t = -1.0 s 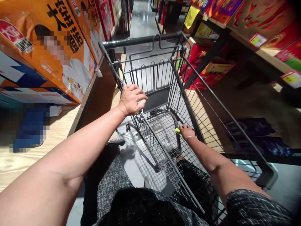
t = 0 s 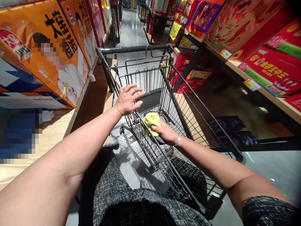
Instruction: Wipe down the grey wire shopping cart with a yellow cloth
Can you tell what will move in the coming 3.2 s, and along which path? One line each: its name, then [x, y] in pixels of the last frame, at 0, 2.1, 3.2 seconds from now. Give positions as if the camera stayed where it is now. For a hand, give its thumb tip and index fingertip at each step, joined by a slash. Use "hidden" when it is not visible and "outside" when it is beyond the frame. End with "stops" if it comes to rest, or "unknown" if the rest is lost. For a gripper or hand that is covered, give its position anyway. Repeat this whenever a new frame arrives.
yellow cloth: [152, 122] [138, 143] [169, 146]
left hand: [142, 102]/[144, 93] [141, 110]/[148, 107] [140, 110]/[149, 102]
right hand: [149, 128]/[146, 120] [135, 146]/[136, 138] [172, 151]/[168, 144]

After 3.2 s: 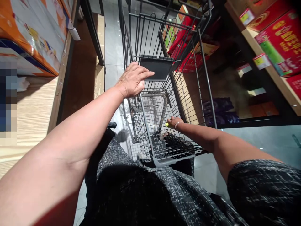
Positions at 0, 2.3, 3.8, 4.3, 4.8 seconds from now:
grey wire shopping cart: [165, 88] [166, 94] [165, 95] [170, 91] [174, 96]
yellow cloth: [167, 124] [160, 140] [161, 141] [167, 141] [166, 143]
left hand: [143, 84]/[155, 75] [144, 95]/[150, 94] [151, 99]/[155, 99] [152, 99]/[156, 96] [150, 102]/[154, 98]
right hand: [170, 129]/[166, 123] [155, 135]/[156, 134] [163, 148]/[162, 143] [174, 147]/[173, 144] [173, 150]/[167, 136]

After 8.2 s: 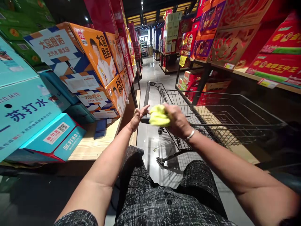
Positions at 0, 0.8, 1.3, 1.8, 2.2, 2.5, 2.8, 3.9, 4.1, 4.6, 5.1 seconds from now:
grey wire shopping cart: [202, 119] [202, 121] [206, 121] [206, 121] [205, 122] [208, 121] [206, 121] [202, 118] stops
yellow cloth: hidden [163, 125] [172, 131] [152, 125] [186, 128] [175, 123] [192, 126] [177, 151] [171, 147] [174, 135] [176, 140]
left hand: [137, 108]/[150, 105] [140, 111]/[152, 111] [146, 104]/[149, 101] [148, 107]/[150, 102] [149, 106]/[151, 103] [165, 118]/[163, 114] [161, 122]/[163, 113] [155, 115]/[154, 114] [154, 115]/[154, 114] [167, 124]/[169, 117] [166, 125]/[163, 120]

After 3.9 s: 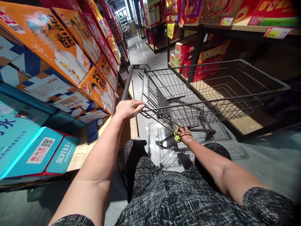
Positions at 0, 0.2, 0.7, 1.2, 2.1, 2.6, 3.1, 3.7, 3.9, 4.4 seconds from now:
grey wire shopping cart: [198, 97] [198, 97] [199, 97] [196, 97] [183, 102] [165, 98] stops
yellow cloth: [177, 135] [171, 132] [171, 121] [174, 126] [165, 117] [160, 112] [172, 126] [182, 113] [184, 125] [181, 122]
left hand: [144, 105]/[144, 104] [143, 105]/[144, 104] [159, 113]/[161, 103] [159, 113]/[156, 109] [151, 106]/[146, 110] [149, 113]/[154, 104] [147, 115]/[152, 105] stops
right hand: [176, 133]/[175, 132] [175, 133]/[170, 130] [173, 123]/[168, 121] [179, 126]/[171, 122] unknown

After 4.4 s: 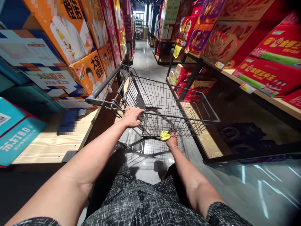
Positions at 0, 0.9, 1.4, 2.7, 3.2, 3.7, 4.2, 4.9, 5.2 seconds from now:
grey wire shopping cart: [158, 107] [153, 108] [151, 109] [150, 106] [155, 105] [156, 107] [156, 107] [158, 105] [165, 106]
yellow cloth: [165, 135] [168, 115] [190, 115] [190, 118] [179, 132] [208, 129] [178, 138] [193, 117] [197, 118]
left hand: [138, 121]/[143, 112] [137, 122]/[141, 113] [134, 121]/[139, 114] [151, 117]/[153, 107] [168, 123]/[169, 115] [168, 124]/[171, 118] [167, 124]/[170, 118] [169, 123]/[172, 117] [172, 122]/[175, 116]
right hand: [165, 138]/[166, 133] [162, 117]/[170, 112] [189, 116]/[190, 113] [185, 121]/[190, 115] [176, 128]/[180, 127] [204, 128]/[214, 127] [178, 141]/[179, 137] [190, 122]/[194, 117] [193, 121]/[197, 117]

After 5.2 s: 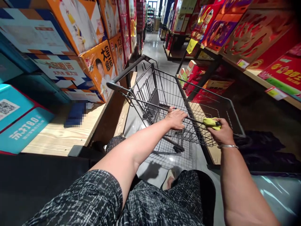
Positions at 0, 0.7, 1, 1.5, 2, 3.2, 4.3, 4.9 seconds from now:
grey wire shopping cart: [176, 107] [181, 101] [185, 104] [181, 109] [180, 107] [185, 113] [192, 119] [188, 121]
yellow cloth: [212, 123] [190, 118] [181, 116] [179, 142] [176, 149] [188, 153] [156, 134] [175, 150]
left hand: [183, 125]/[186, 118] [170, 111]/[177, 106] [170, 111]/[175, 104] [174, 115]/[175, 109] [183, 131]/[181, 128] [170, 121]/[170, 121] [155, 126]/[155, 129] [155, 119]/[154, 129]
right hand: [206, 126]/[211, 122] [185, 122]/[191, 116] [179, 121]/[181, 114] [176, 149]/[174, 148] [168, 159]/[168, 159] [189, 162]/[182, 157] [155, 144]/[151, 140] [178, 161]/[172, 155]

